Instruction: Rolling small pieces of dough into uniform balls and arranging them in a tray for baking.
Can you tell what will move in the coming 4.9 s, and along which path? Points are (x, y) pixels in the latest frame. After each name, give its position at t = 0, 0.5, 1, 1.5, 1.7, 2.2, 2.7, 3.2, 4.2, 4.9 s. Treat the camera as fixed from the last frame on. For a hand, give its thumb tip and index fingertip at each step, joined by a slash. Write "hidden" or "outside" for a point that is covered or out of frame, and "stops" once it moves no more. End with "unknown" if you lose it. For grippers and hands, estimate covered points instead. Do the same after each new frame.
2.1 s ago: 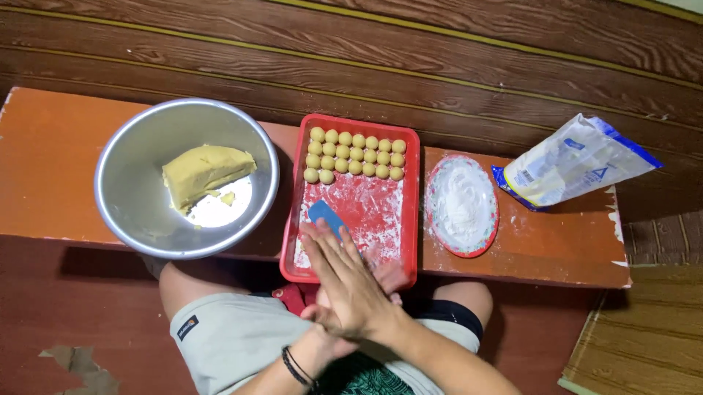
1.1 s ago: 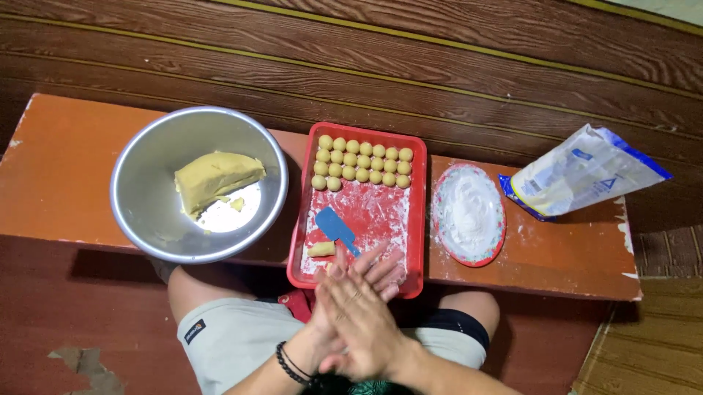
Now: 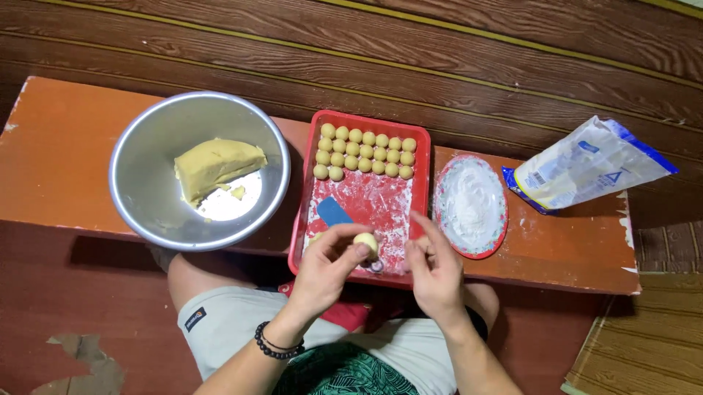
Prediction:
small pale yellow dough piece: (366, 244) (362, 249) (356, 249) (366, 249) (371, 250) (371, 252) (373, 253) (368, 249) (384, 252) (384, 256)
left hand: (369, 249)/(370, 226) (366, 258)/(363, 234) (355, 254)/(359, 239) (359, 253)/(363, 237) (363, 246)/(366, 235) (374, 263)/(373, 241) (371, 258)/(374, 244) (363, 252)/(365, 238) (389, 270)/(392, 257) (384, 278)/(397, 271)
right hand: (406, 245)/(409, 221) (372, 260)/(370, 245) (365, 257)/(365, 243) (374, 254)/(372, 239) (376, 255)/(374, 240) (377, 261)/(377, 244) (382, 257)/(381, 242) (382, 253)/(377, 238) (389, 240)/(384, 229) (395, 226)/(393, 217)

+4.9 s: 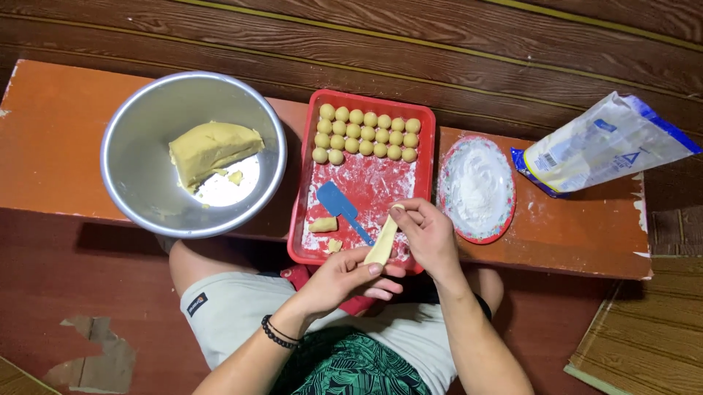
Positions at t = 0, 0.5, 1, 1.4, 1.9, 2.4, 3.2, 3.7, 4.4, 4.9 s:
small pale yellow dough piece: (383, 242) (363, 232) (371, 245) (377, 243) (380, 242) (360, 234) (372, 243) (374, 236) (379, 233) (382, 238)
left hand: (382, 266)/(396, 258) (366, 238)/(379, 242) (382, 254)/(386, 257) (386, 258)/(388, 261) (386, 260)/(394, 261) (364, 241)/(378, 242) (382, 257)/(388, 247) (385, 247)/(387, 248) (390, 246)/(391, 245) (387, 258)/(391, 253)
right hand: (394, 211)/(392, 202) (369, 251)/(369, 229) (373, 245)/(369, 230) (379, 234)/(377, 224) (384, 226)/(379, 219) (370, 257)/(364, 231) (378, 241)/(367, 227) (374, 239)/(370, 221) (382, 230)/(380, 215) (391, 217)/(386, 207)

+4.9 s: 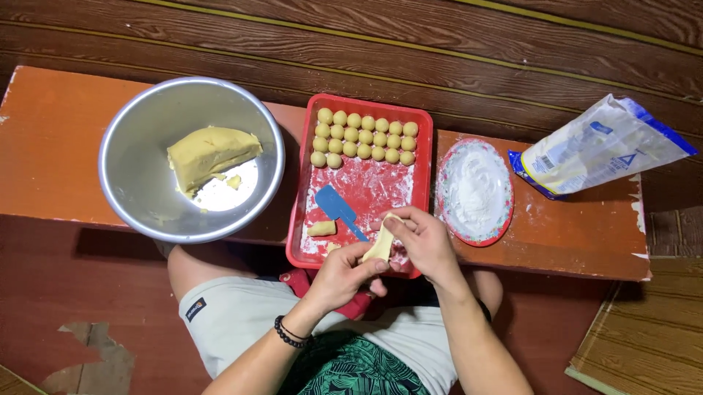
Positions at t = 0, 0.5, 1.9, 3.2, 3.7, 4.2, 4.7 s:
small pale yellow dough piece: (381, 242) (369, 234) (372, 245) (372, 245) (368, 246) (372, 242) (384, 248)
left hand: (386, 263)/(390, 257) (368, 242)/(379, 232) (370, 255)/(379, 235) (366, 250)/(369, 234) (359, 247)/(362, 236) (362, 249)/(362, 236) (382, 265)/(383, 254)
right hand: (390, 221)/(385, 211) (375, 253)/(368, 232) (384, 246)/(383, 231) (373, 251)/(373, 232) (374, 253)/(368, 239) (389, 246)/(381, 228) (396, 233)/(394, 205)

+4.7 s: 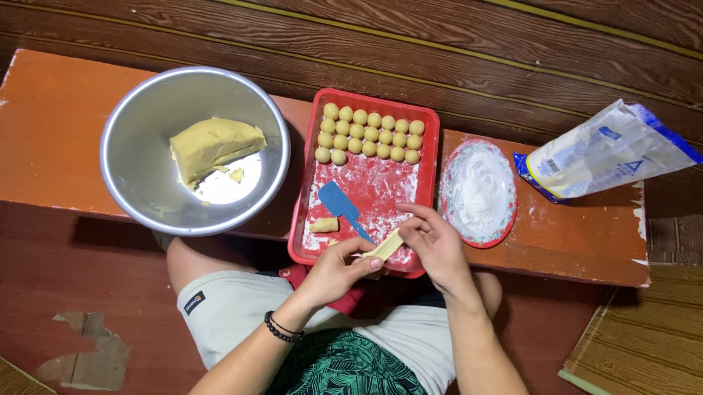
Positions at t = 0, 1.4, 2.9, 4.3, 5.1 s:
small pale yellow dough piece: (388, 246) (370, 235) (382, 238) (377, 247) (372, 247)
left hand: (385, 263)/(386, 252) (371, 241)/(376, 231) (380, 256)/(386, 247) (385, 261)/(380, 229) (373, 256)/(376, 238)
right hand: (400, 232)/(399, 203) (383, 239)/(380, 211) (389, 224)/(383, 215) (384, 241)/(379, 235) (374, 257)/(376, 239)

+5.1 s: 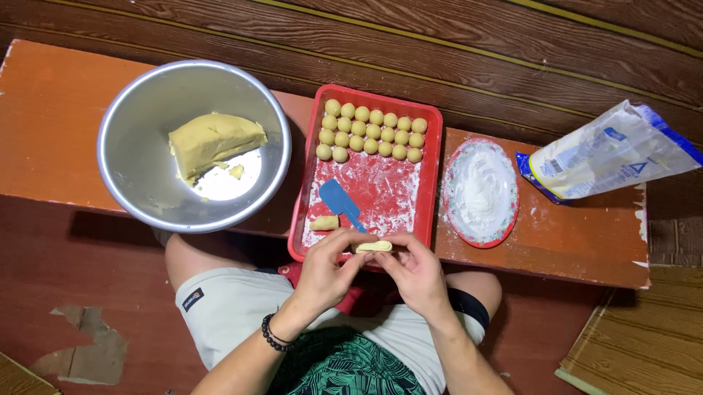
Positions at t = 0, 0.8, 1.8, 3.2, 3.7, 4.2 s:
small pale yellow dough piece: (373, 247) (380, 247) (381, 243) (377, 227) (368, 245) (372, 251)
left hand: (375, 256)/(378, 238) (372, 256)/(375, 244) (360, 247)/(365, 236) (368, 250)/(377, 232) (377, 252)/(377, 237) (367, 254)/(371, 241)
right hand: (375, 257)/(377, 239) (388, 255)/(386, 242) (397, 247)/(392, 226) (377, 241)/(387, 221) (378, 254)/(377, 235) (389, 255)/(386, 242)

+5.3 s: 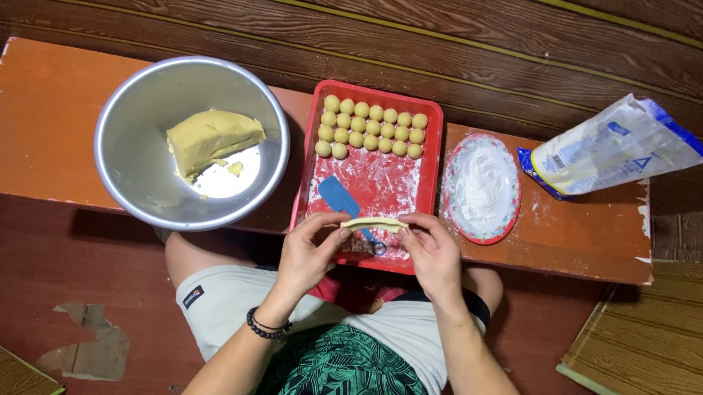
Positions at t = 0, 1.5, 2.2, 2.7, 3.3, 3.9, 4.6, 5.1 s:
small pale yellow dough piece: (373, 223) (370, 252) (376, 242) (374, 222) (377, 228) (371, 250) (375, 248) (380, 223)
left hand: (351, 233)/(350, 217) (374, 261)/(372, 245) (359, 247)/(360, 230) (352, 235)/(346, 218) (363, 248)/(364, 229) (371, 253)/(375, 240) (356, 252)/(358, 228) (358, 243)/(364, 226)
right hand: (402, 232)/(404, 218) (384, 253)/(385, 238) (398, 247)/(404, 233) (402, 236)/(409, 222) (381, 240)/(390, 222) (379, 258)/(381, 240) (397, 253)/(398, 237) (393, 240)/(401, 230)

